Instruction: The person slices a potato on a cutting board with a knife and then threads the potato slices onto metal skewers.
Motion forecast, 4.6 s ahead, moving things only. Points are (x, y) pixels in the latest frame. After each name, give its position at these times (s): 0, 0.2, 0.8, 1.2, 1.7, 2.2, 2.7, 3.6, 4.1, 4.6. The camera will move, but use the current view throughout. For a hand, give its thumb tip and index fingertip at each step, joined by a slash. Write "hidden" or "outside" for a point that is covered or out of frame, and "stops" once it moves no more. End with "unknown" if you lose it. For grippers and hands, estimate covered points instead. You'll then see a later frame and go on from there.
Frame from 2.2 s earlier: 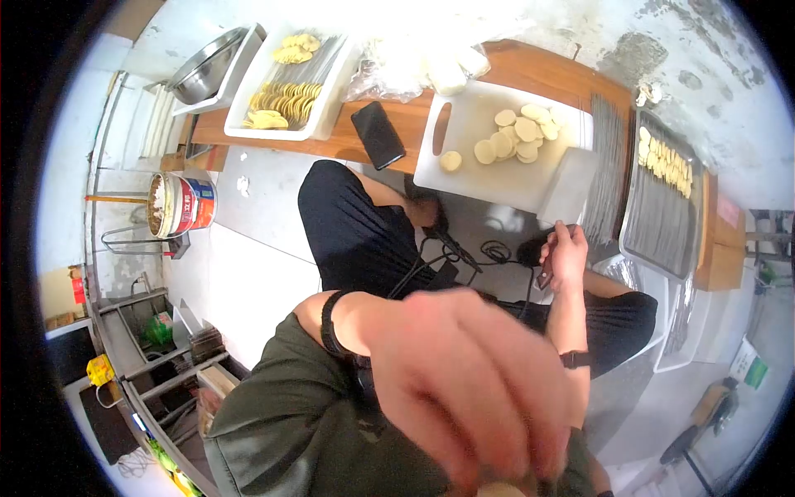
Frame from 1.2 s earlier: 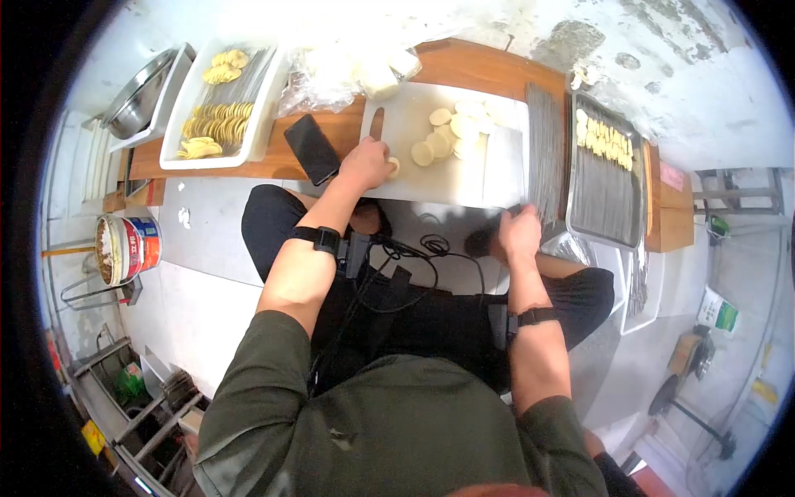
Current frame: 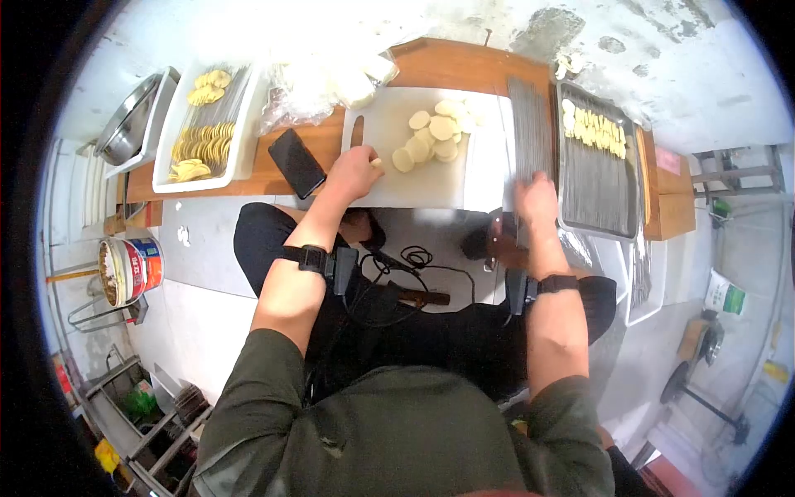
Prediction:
bunch of metal skewers: hidden (530, 150) (533, 147) (489, 180) (462, 174) (461, 161) (465, 149) (446, 147) (457, 151) (468, 156)
round potato slice: (375, 163) (382, 151) (387, 153) (418, 176) (429, 108) (435, 91) (418, 96) (440, 98) (455, 106) (410, 93)
left hand: (381, 169)/(370, 160) (385, 156)/(375, 152) (389, 137)/(387, 140) (414, 136)/(414, 136) (426, 94)/(431, 91) (429, 92)/(431, 89) (430, 93)/(430, 91) (429, 99)/(428, 95) (431, 102)/(431, 100) (396, 86)/(408, 86)
right hand: (522, 178)/(537, 175) (519, 176)/(528, 174) (529, 170)/(530, 172) (491, 221)/(491, 222) (471, 228)/(472, 226) (473, 217)/(473, 215) (467, 209)/(469, 208) (455, 206)/(451, 202) (463, 208)/(460, 208) (466, 214)/(465, 210)

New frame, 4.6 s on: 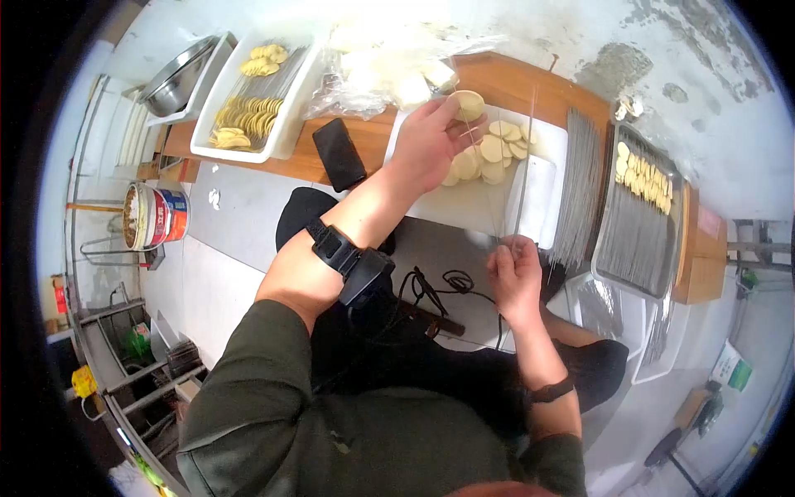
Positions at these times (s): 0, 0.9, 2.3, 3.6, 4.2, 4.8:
bunch of metal skewers: (514, 184) (503, 195) (506, 183) (506, 193) stops
round potato slice: (466, 106) (453, 88) (490, 134) (488, 170) stops
round potato slice: hidden (447, 173) hidden (464, 98) (466, 99) (477, 107)
left hand: (453, 96)/(465, 98) (436, 81)/(455, 78) (478, 123)/(488, 127) (453, 94)/(465, 94) (456, 95)/(468, 96) (468, 102)/(479, 104)

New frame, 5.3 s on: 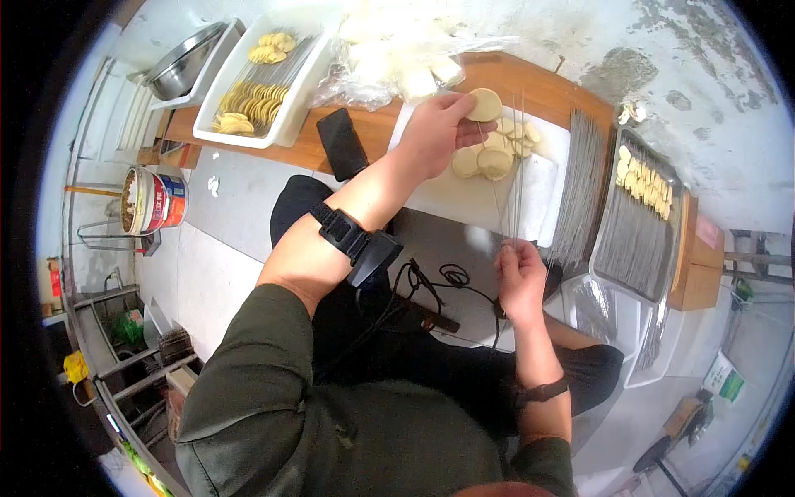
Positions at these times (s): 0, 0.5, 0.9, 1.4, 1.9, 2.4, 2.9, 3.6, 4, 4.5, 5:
bunch of metal skewers: (512, 186) (512, 183) (512, 183) (517, 180) (517, 178) (515, 174) (514, 174) (529, 174) (521, 178) (509, 180) (508, 183)
round potato slice: (494, 162) (492, 160) (496, 157) (503, 159) (509, 158) (499, 152) (497, 157) (489, 131) (479, 113) (476, 109) (476, 107)
round potato slice: (483, 104) (482, 110) (491, 122) (502, 133) (503, 127) (493, 122) (493, 127) (476, 100) (465, 82) (464, 78) (461, 77)
left hand: (471, 94)/(482, 99) (470, 95)/(482, 99) (478, 106)/(489, 112) (493, 120)/(502, 125) (501, 134)/(507, 134) (490, 116)/(498, 119) (491, 121)/(499, 124) (486, 110)/(492, 113) (473, 95)/(483, 98) stops
right hand: (506, 244)/(500, 245) (504, 242)/(499, 242) (504, 239)/(498, 241) (505, 235)/(499, 237) (505, 234)/(500, 234) (504, 230)/(497, 230) (502, 230)/(495, 232) (521, 230)/(518, 224) (513, 242)/(515, 236) (510, 248)/(512, 244) (508, 249)/(506, 246)

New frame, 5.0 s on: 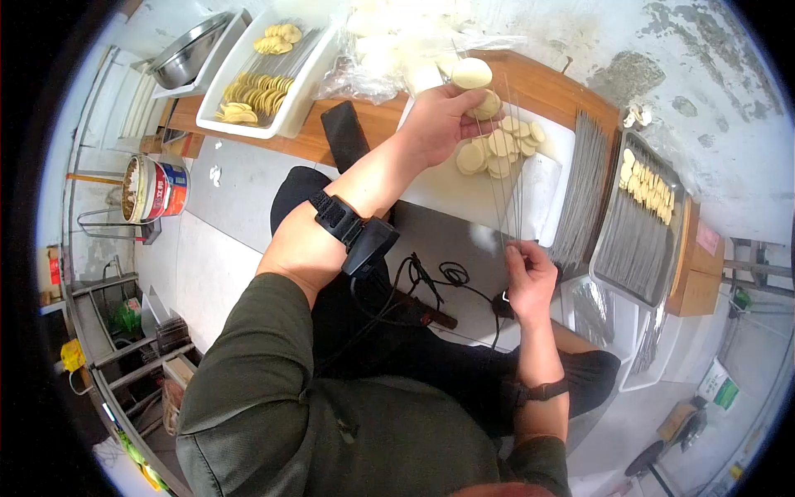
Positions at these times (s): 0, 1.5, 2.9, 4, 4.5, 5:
round potato slice: (483, 104) (500, 127) (492, 132) (493, 143) (488, 143) (491, 149)
round potato slice: (470, 73) (488, 96) (486, 98) (488, 110) (482, 113) (486, 120)
left hand: (480, 87)/(490, 89) (499, 113)/(507, 113) (487, 97)/(501, 102) (488, 101)/(501, 108) (479, 88)/(492, 97) (485, 95)/(499, 104)
right hand: (510, 247)/(508, 245) (510, 237)/(509, 235) (506, 243)/(506, 240) (504, 233)/(506, 230) stops

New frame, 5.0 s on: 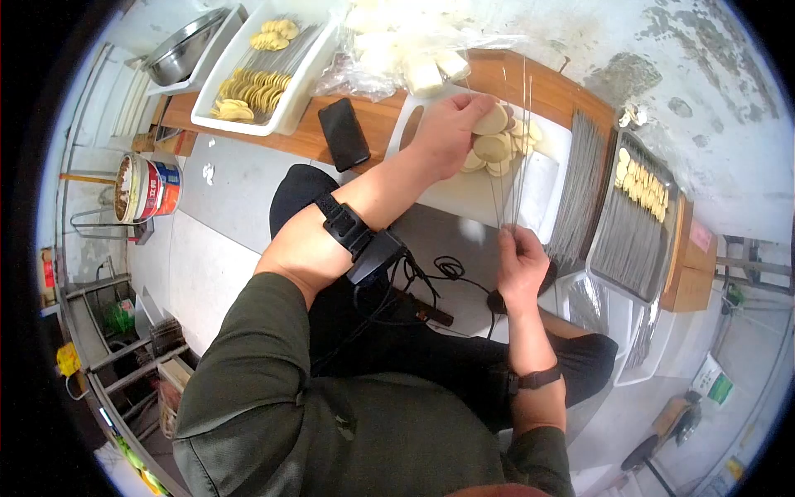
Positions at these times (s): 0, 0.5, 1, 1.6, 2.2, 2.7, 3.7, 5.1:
bunch of metal skewers: (513, 170) (516, 168) (518, 168) (580, 186) (581, 186) (562, 182) (569, 193) (528, 189)
round potato slice: (492, 148) (497, 160) (501, 170) (568, 169) (568, 181) (554, 170) (560, 174) (555, 169)
round potato slice: (489, 119) (497, 132) (503, 144) (571, 143) (570, 162) (555, 153) (564, 157) (556, 151)
round potato slice: hidden hidden hidden hidden (472, 158) (473, 156) (471, 147) (495, 97)
left hand: (489, 95)/(502, 104) (499, 107)/(510, 116) (506, 123)/(515, 128) (509, 121)/(512, 128) (480, 96)/(482, 100) (470, 158)/(469, 137) (471, 147)/(464, 142) (483, 91)/(492, 86)
right hand: (503, 229)/(505, 225) (505, 227)/(506, 223) (506, 223)/(507, 221) (568, 226)/(563, 224) (567, 221)/(562, 224) (560, 216)/(561, 216) (556, 235)/(554, 229) (516, 241)/(518, 241)

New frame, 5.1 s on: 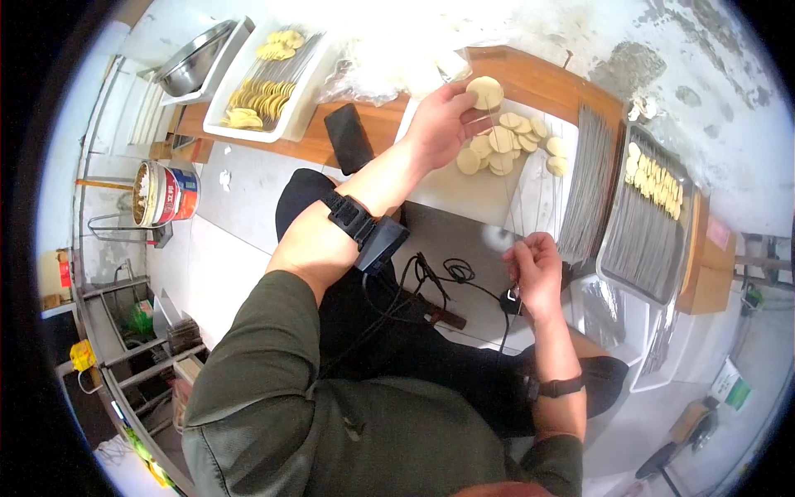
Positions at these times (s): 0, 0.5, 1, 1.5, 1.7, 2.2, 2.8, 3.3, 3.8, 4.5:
bunch of metal skewers: (529, 186) (527, 184) (527, 185) (525, 185) (524, 184) (523, 182) (520, 180) (525, 173) (543, 175) (525, 179)
round potato slice: (484, 93) (470, 82) (468, 81) (469, 82) (474, 85) (476, 91) (477, 98) (507, 140) (534, 143) (502, 153)
round potato slice: (468, 162) (468, 162) (468, 162) (468, 162) (468, 162) (468, 162) (468, 162) (469, 162) (470, 162) (470, 89)
left hand: (475, 89)/(486, 83) (460, 81)/(472, 74) (459, 79)/(469, 74) (461, 81)/(469, 75) (467, 84)/(473, 78) (465, 81)/(479, 84) (464, 86)/(478, 88) (495, 128)/(504, 139) (466, 161)/(458, 147) (459, 85)/(470, 84)
right hand: (519, 241)/(521, 241) (515, 240)/(514, 241) (519, 238)/(518, 240) (517, 239)/(514, 241) (514, 239)/(512, 241) (512, 236)/(510, 238) (508, 232)/(506, 236) (513, 223)/(508, 218) (528, 226)/(523, 220) (512, 230)/(508, 227)

